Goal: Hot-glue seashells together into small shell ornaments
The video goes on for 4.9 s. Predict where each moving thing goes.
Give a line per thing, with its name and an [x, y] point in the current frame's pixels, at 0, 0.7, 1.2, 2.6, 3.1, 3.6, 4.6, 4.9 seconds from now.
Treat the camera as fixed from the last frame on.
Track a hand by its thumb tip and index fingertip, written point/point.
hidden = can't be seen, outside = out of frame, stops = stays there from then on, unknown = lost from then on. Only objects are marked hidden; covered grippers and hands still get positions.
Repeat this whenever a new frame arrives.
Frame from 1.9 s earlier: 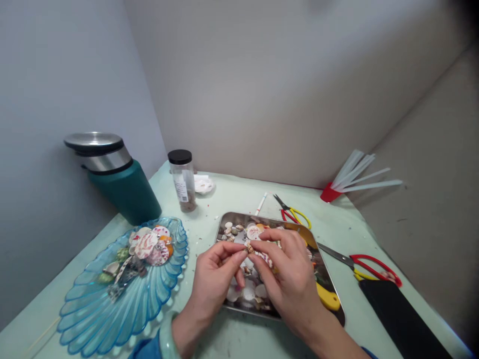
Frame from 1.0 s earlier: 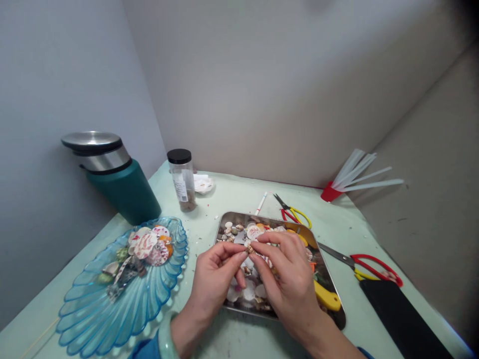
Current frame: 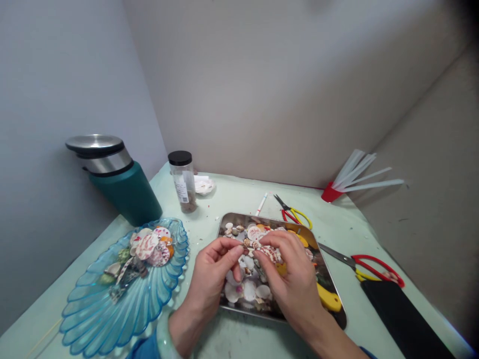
left hand: [243, 246]/[241, 248] [246, 249]/[246, 241] [250, 251]/[248, 244] [249, 253]/[250, 244] [248, 250]/[243, 251] [245, 247]/[241, 250] [254, 256]/[252, 245] [253, 257]/[253, 250]
right hand: [261, 250]/[260, 246] [261, 252]/[255, 246] [260, 253]/[253, 248] [262, 253]/[254, 248] [264, 251]/[258, 243] [262, 253]/[260, 244] [256, 254]/[260, 264] [255, 255]/[260, 264]

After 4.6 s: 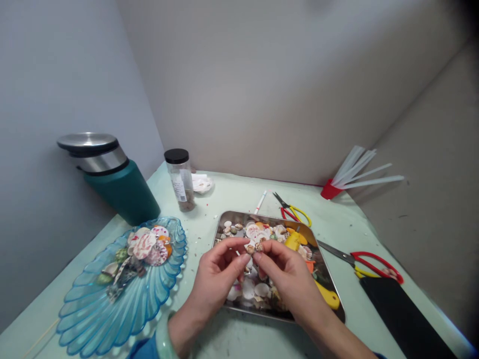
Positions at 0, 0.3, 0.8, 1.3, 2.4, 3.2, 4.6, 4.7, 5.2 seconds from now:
left hand: [251, 255]/[249, 244] [251, 256]/[251, 249] [250, 257]/[251, 251] [251, 259]/[255, 248] [252, 256]/[245, 250] [250, 250]/[245, 256] [257, 263]/[251, 255] [256, 262]/[251, 255] [253, 257]/[252, 256]
right hand: [254, 252]/[258, 263] [253, 253]/[257, 263] [254, 253]/[257, 263] [259, 257]/[257, 266] [258, 247]/[263, 260] [254, 253]/[257, 264] [256, 250]/[259, 259] [255, 250]/[258, 259] [259, 248]/[257, 249]

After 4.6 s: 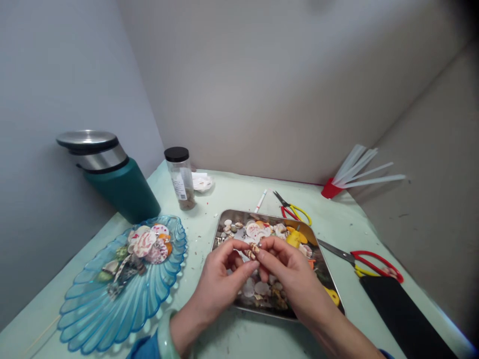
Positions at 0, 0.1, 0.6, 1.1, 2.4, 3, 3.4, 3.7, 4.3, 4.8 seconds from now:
left hand: [257, 262]/[252, 253] [256, 260]/[251, 254] [253, 255]/[252, 255] stops
right hand: [256, 248]/[259, 257] [255, 248]/[259, 257] [260, 246]/[258, 248] [259, 245]/[257, 250] [258, 252]/[254, 247] stops

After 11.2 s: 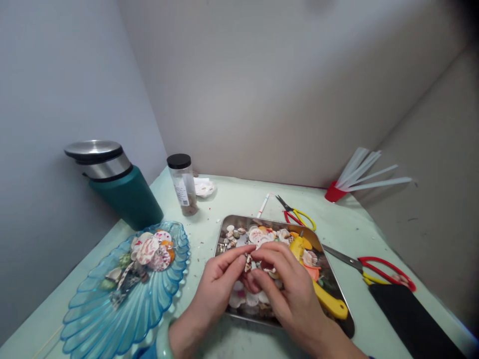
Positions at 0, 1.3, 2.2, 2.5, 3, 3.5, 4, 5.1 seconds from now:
left hand: [252, 257]/[258, 248] [256, 259]/[254, 261] [256, 262]/[251, 263] [251, 258]/[249, 260] [248, 255]/[248, 261] [250, 255]/[248, 262] [250, 256]/[248, 262] [252, 261]/[251, 267]
right hand: [260, 269]/[252, 259] [262, 263]/[253, 260] [259, 266]/[251, 268] [261, 263]/[251, 251] [260, 268]/[256, 267] [261, 270]/[253, 270] [260, 270]/[251, 271] [265, 265]/[255, 266]

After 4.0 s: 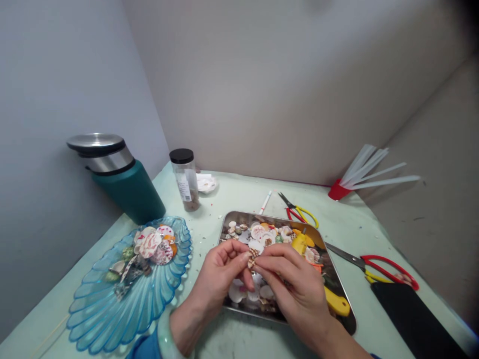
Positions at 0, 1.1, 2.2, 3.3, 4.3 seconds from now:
right hand: [263, 266]/[254, 266] [268, 261]/[258, 262] [269, 263]/[260, 252] [268, 267]/[255, 267] [263, 265]/[260, 251]

